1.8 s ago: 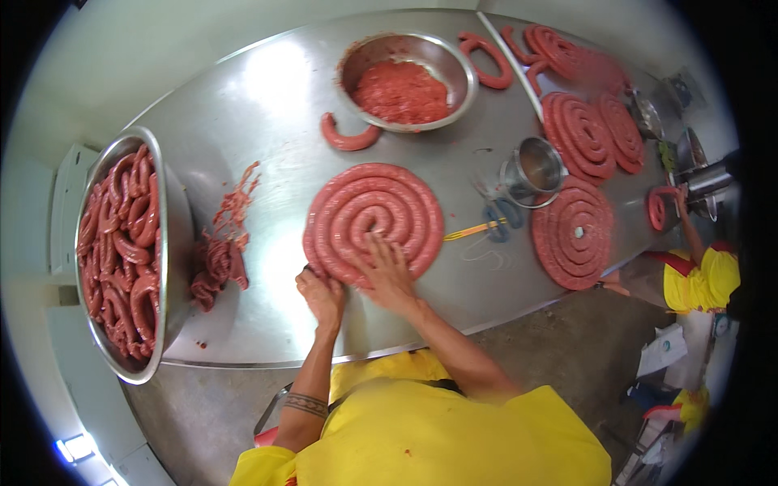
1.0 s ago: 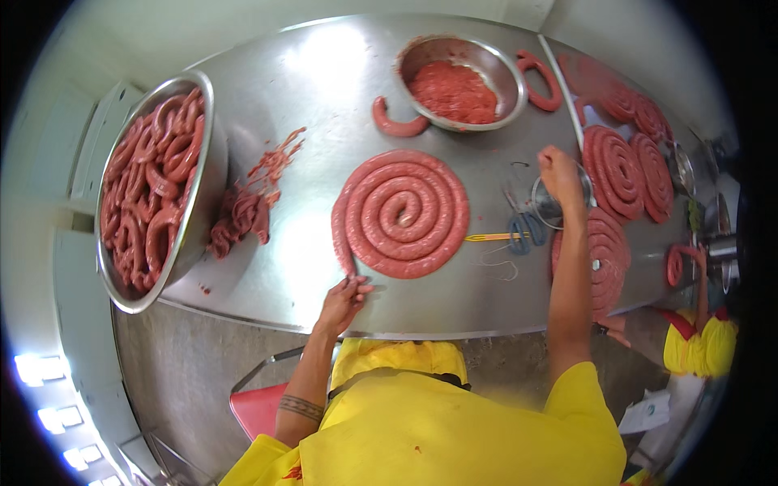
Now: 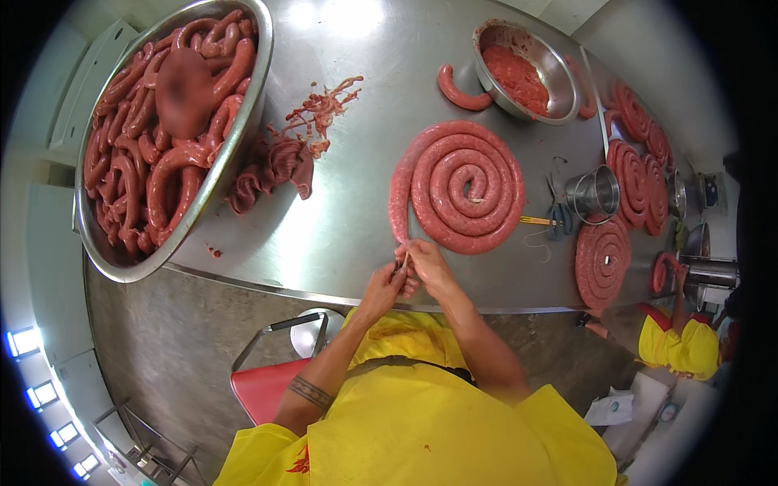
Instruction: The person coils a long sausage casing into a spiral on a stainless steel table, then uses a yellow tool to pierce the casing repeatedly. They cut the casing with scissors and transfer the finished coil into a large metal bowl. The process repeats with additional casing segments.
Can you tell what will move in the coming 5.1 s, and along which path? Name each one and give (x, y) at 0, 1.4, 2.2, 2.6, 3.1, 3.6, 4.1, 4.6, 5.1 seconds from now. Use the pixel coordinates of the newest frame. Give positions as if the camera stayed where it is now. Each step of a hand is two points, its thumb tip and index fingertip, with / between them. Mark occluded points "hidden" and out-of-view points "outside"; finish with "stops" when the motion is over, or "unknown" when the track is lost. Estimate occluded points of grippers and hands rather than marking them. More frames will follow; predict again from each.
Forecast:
yellow twine needle: (537, 220) (537, 220) (527, 221) (516, 249) (405, 160) (546, 230) (345, 233) (453, 263) (381, 212)
left hand: (399, 265)/(408, 268) (424, 211)/(428, 228) (369, 226)/(365, 237) (369, 235)/(369, 238) (375, 230)/(390, 242) (389, 238)/(391, 243) (357, 231)/(358, 228) (362, 227)/(360, 229) (371, 229)/(369, 224)
right hand: (409, 245)/(401, 253) (427, 279)/(428, 282) (523, 229)/(528, 220) (507, 258)/(507, 249) (403, 137)/(392, 142) (539, 231)/(529, 216) (352, 232)/(344, 222) (449, 242)/(444, 234) (383, 218)/(376, 214)

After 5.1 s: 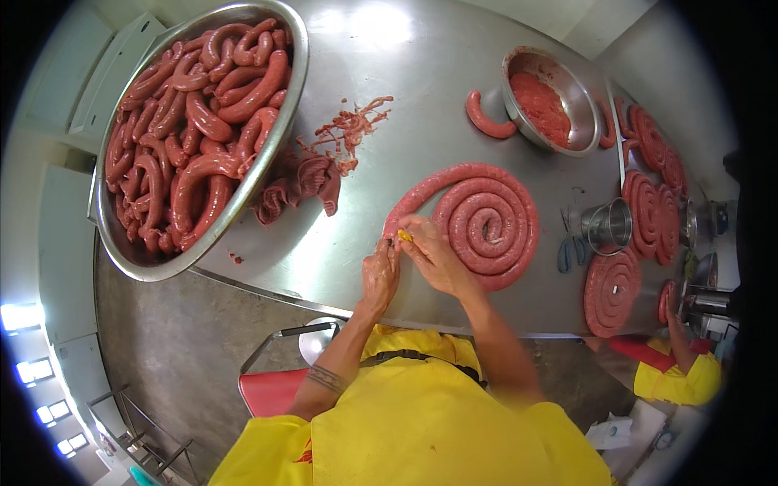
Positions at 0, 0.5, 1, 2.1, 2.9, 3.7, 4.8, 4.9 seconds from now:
long coiled sausage: (480, 224) (478, 225) (481, 225) (477, 229) (476, 227) (480, 232) (465, 244) (463, 243)
yellow twine needle: (406, 238) (556, 232) (374, 244) (541, 201) (572, 264) (428, 299) (519, 243) (519, 232)
blue-handled scissors: (570, 243) (570, 243) (570, 243) (570, 243) (560, 248) (418, 301) (571, 256) (571, 256)
left hand: (392, 250)/(391, 245) (385, 249)/(379, 253) (368, 252)/(366, 246) (372, 258)/(371, 258) (373, 268)/(378, 274) (383, 284)/(380, 289) (429, 282)/(402, 273) (434, 283)/(409, 276)
right hand: (407, 243)/(400, 238) (565, 220)/(554, 221) (377, 256)/(367, 243) (432, 226)/(431, 224) (556, 256)/(573, 253) (420, 311)/(419, 315) (496, 248)/(513, 242) (499, 239)/(514, 232)

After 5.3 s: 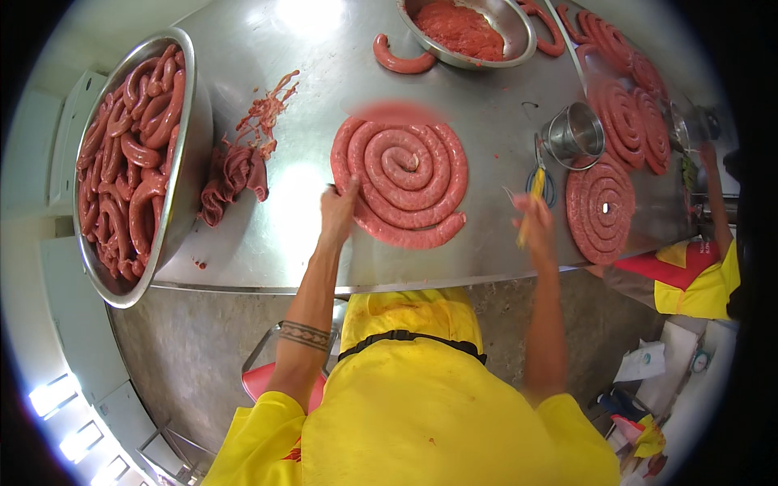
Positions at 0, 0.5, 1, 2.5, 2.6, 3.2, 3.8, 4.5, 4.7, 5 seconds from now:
long coiled sausage: (400, 173) (406, 181) (408, 192) (401, 192) (398, 190) (399, 193) (395, 194) (369, 180) (360, 179) (378, 183)
yellow twine needle: (531, 207) (465, 306) (352, 157) (558, 195) (502, 228) (563, 163) (312, 205) (412, 135) (453, 130) (581, 235)
left hand: (353, 180)/(350, 187) (342, 190)/(362, 200) (335, 212)/(359, 232) (333, 213)/(338, 215) (327, 211)/(334, 211) (326, 214)/(324, 212) (315, 227)/(319, 224) (368, 249)/(379, 250) (401, 264)/(402, 263) (392, 278)/(380, 291)
right hand: (534, 200)/(523, 198) (475, 312)/(470, 315) (336, 152)/(336, 164) (535, 207)/(526, 205) (497, 235)/(492, 233) (530, 153)/(516, 148) (334, 206)/(323, 190) (406, 149)/(415, 138) (458, 153)/(448, 147) (579, 222)/(571, 220)

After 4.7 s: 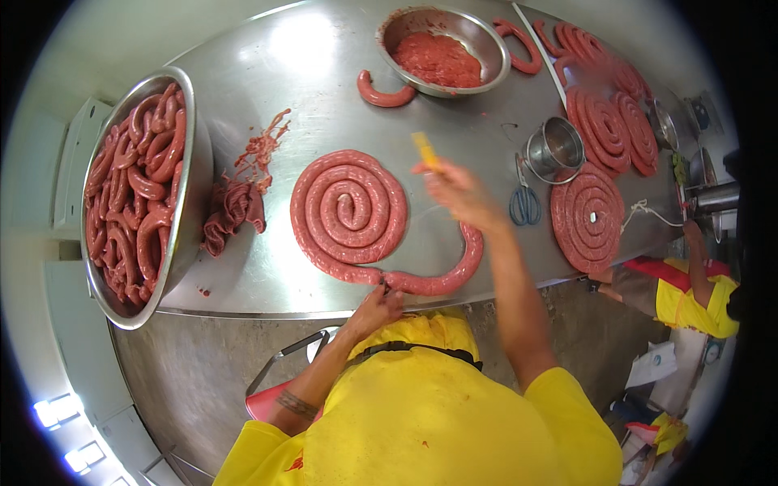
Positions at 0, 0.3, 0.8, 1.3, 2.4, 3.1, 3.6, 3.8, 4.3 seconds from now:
long coiled sausage: (350, 210) (360, 213) (354, 215) (371, 216) (379, 218) (386, 216) (381, 219) (389, 216) (391, 217)
yellow twine needle: (430, 159) (565, 246) (459, 186) (600, 160) (478, 236) (508, 234) (605, 275) (500, 265) (617, 235)
left hand: (392, 288)/(394, 287) (380, 300)/(370, 312) (370, 293)/(361, 280) (435, 263)/(435, 272) (447, 234)/(445, 238) (445, 230)/(451, 227) (464, 240)/(461, 243) (461, 233)/(462, 238) (468, 253)/(464, 254)
right hand: (436, 180)/(428, 175) (562, 234)/(554, 233) (440, 205)/(460, 182) (608, 150)/(598, 144) (482, 237)/(474, 236) (505, 244)/(509, 230) (591, 261)/(585, 256) (505, 272)/(506, 262) (565, 228)/(564, 227)

